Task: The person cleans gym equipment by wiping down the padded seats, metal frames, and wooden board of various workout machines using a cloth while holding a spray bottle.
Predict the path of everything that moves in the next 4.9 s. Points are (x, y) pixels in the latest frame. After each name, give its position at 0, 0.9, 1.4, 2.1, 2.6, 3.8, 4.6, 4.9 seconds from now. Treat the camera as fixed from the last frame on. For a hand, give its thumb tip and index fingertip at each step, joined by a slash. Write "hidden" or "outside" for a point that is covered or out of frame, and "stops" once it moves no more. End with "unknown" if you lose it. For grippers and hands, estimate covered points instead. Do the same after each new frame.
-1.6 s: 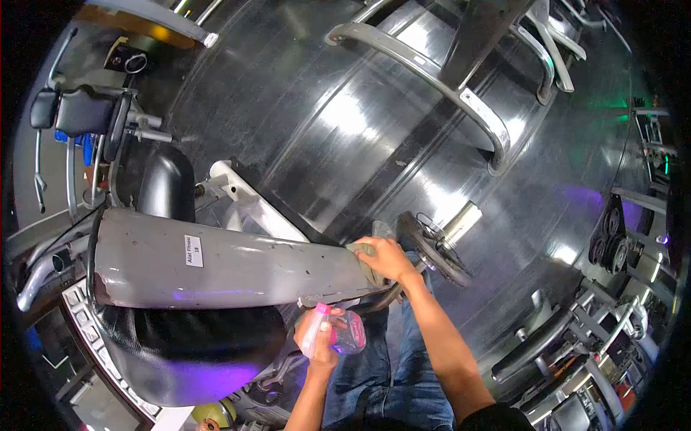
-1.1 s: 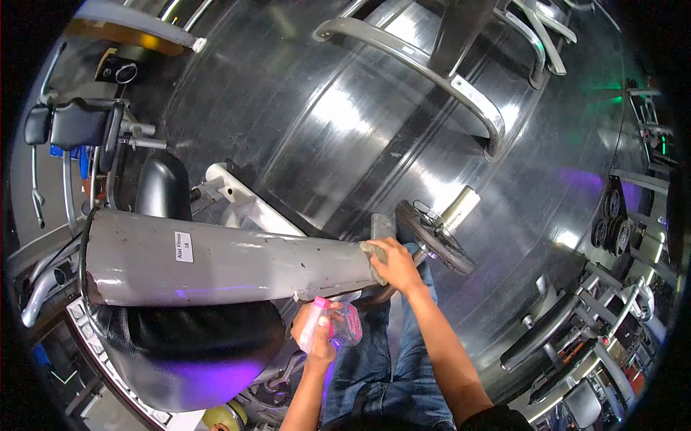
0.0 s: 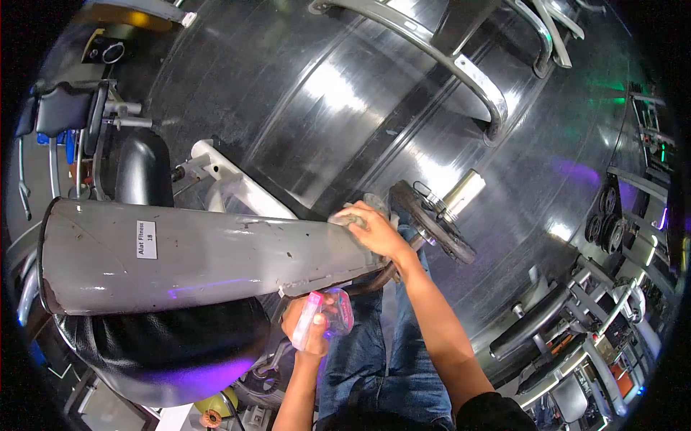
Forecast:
clear pink spray bottle: (327, 315) (327, 315) (319, 368) outside (551, 419) hidden hidden hidden
beige cleaning cloth: (349, 220) (374, 214) (373, 278) (495, 337) (619, 316) hidden hidden hidden
left hand: (318, 314)/(322, 297) (320, 309)/(324, 294) (320, 351)/(330, 333) outside (579, 420)/(588, 376) unknown
right hand: (348, 224)/(335, 216) (372, 227)/(375, 213) (359, 263)/(357, 235) (511, 334)/(489, 305) (628, 319)/(633, 275) unknown

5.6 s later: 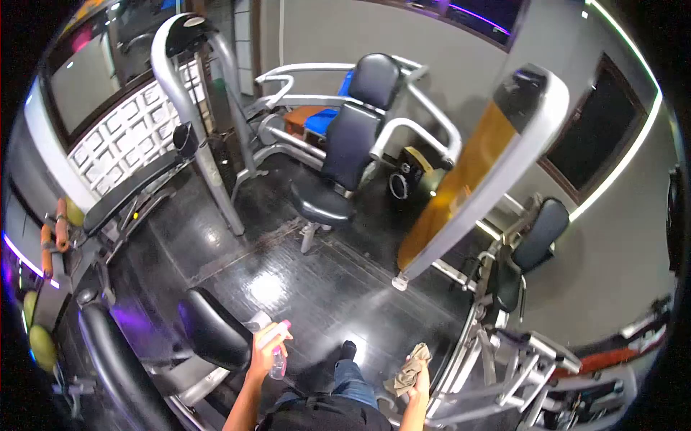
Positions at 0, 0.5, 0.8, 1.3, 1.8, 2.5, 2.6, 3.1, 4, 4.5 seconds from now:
clear pink spray bottle: (278, 351) (275, 314) (258, 296) (206, 239) (185, 251) (198, 259) (194, 266) (189, 300) (168, 269) (182, 298)
beige cleaning cloth: (410, 370) (386, 268) (320, 251) (283, 212) (224, 203) (168, 232) (162, 237) (147, 273) (157, 303) (165, 315)
left hand: (281, 331)/(289, 328) (274, 288)/(280, 295) (255, 269)/(262, 276) (209, 220)/(214, 222) (175, 238)/(182, 241) (183, 263)/(188, 264) (179, 271)/(183, 271) (178, 314)/(181, 313) (172, 283)/(175, 281) (188, 314)/(188, 312)
right hand: (417, 356)/(414, 352) (380, 254)/(375, 256) (312, 238)/(307, 236) (278, 201)/(277, 204) (214, 196)/(214, 199) (158, 235)/(159, 239) (152, 243)/(155, 248) (145, 280)/(146, 287) (160, 310)/(167, 315) (167, 322)/(173, 329)

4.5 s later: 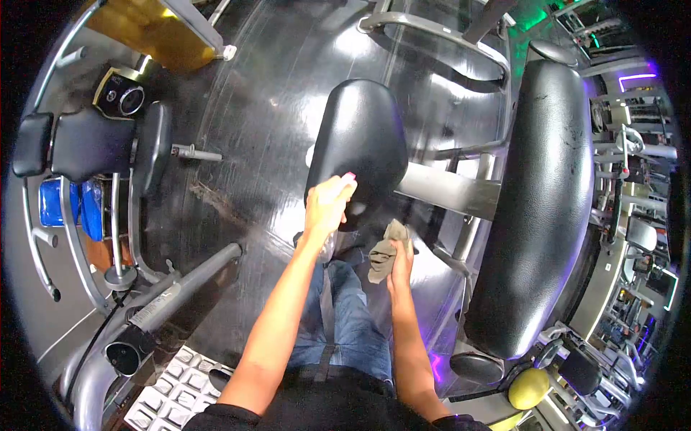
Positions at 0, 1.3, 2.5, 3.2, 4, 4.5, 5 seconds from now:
clear pink spray bottle: (335, 210) (363, 130) (362, 147) (360, 152) (361, 146) stops
beige cleaning cloth: (385, 250) (388, 162) (399, 119) (400, 119) (397, 114) (387, 107) (387, 94)
left hand: (354, 178)/(351, 189) (387, 93)/(383, 109) (367, 103)/(374, 123) (365, 109)/(370, 130) (367, 107)/(374, 125) stops
right hand: (393, 239)/(397, 229) (400, 145)/(390, 147) (397, 106)/(404, 109) (397, 102)/(400, 108) (396, 106)/(403, 104) (383, 109)/(387, 99) (384, 88)/(389, 83)

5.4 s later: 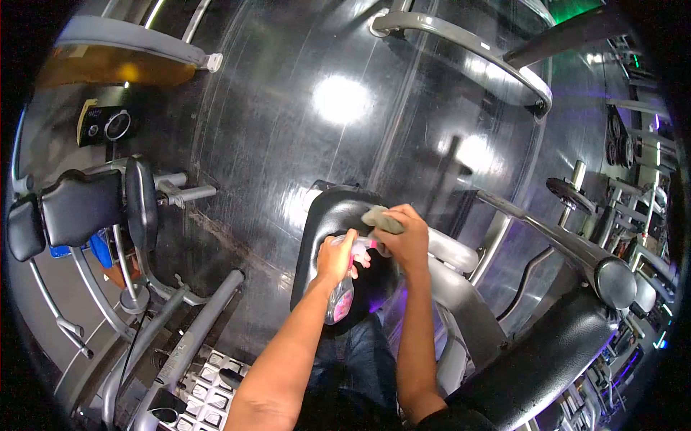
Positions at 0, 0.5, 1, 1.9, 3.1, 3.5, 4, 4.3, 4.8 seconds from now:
clear pink spray bottle: (341, 286) (341, 286) (342, 286) (299, 267) (286, 270) (286, 270) (285, 272) stops
beige cleaning cloth: (381, 222) (354, 193) (387, 205) (381, 220) (320, 221) (352, 193) (320, 218) (337, 198) (337, 197)
left hand: (355, 228)/(363, 247) (355, 228)/(362, 248) (357, 226)/(366, 246) (321, 255)/(320, 269) (316, 257)/(301, 252) (316, 257)/(302, 254) (314, 258)/(300, 254) (312, 258)/(300, 255) (307, 256)/(294, 253)
right hand: (378, 227)/(382, 212) (340, 188)/(346, 175) (376, 195)/(384, 183) (378, 212)/(388, 199) (318, 234)/(310, 215) (335, 185)/(344, 167) (306, 235)/(311, 217) (325, 198)/(325, 176) (307, 213)/(311, 210)

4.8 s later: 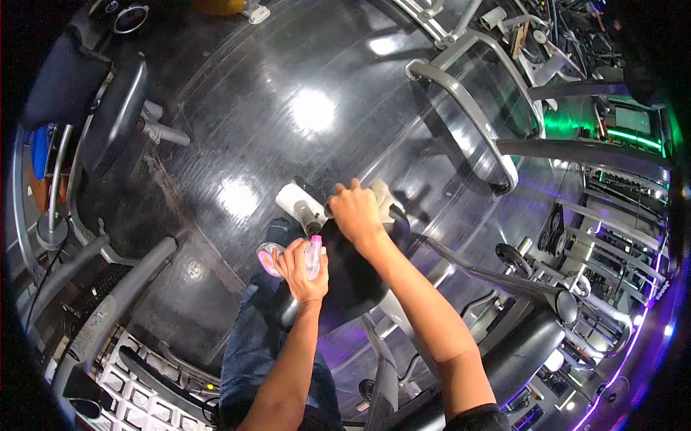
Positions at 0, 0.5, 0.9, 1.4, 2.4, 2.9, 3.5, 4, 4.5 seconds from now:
clear pink spray bottle: (287, 260) (292, 259) (292, 259) (295, 254) (301, 251) (302, 250) stops
beige cleaning cloth: (376, 200) (368, 221) (385, 235) (375, 260) (391, 258) (390, 271) (382, 290) (388, 282) (380, 281)
right hand: (338, 204)/(340, 203) (325, 238)/(327, 231) (383, 228)/(391, 213) (372, 258)/(382, 246) (393, 251)/(404, 245) (396, 260)/(405, 258) (390, 279)/(396, 275) (398, 264)/(397, 261) (392, 263)/(393, 262)

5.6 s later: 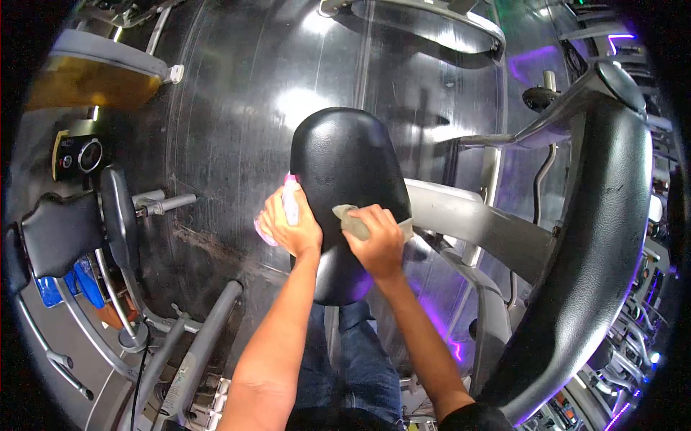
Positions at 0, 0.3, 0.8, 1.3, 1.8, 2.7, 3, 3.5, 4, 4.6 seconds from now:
clear pink spray bottle: (280, 213) (279, 215) (279, 236) (263, 255) (276, 266) (283, 271) (280, 271) (277, 269) (279, 262) (282, 255)
beige cleaning cloth: (360, 224) (375, 194) (354, 223) (347, 178) (330, 165) (303, 175) (305, 130) (311, 217) (332, 256) (343, 258)
left hand: (296, 184)/(287, 188) (301, 186)/(289, 188) (299, 215)/(294, 221) (282, 231)/(279, 232) (286, 235)/(282, 237) (287, 236)/(285, 240) (282, 236)/(282, 240) (273, 242)/(275, 245) (277, 238)/(280, 240) (283, 236)/(282, 234)
right hand: (348, 223)/(354, 210) (369, 190)/(378, 177) (344, 209)/(356, 202) (341, 181)/(347, 161) (334, 173)/(323, 157) (289, 222)/(287, 216) (284, 181)/(285, 173) (314, 227)/(305, 222) (328, 261)/(323, 247) (337, 262)/(341, 249)

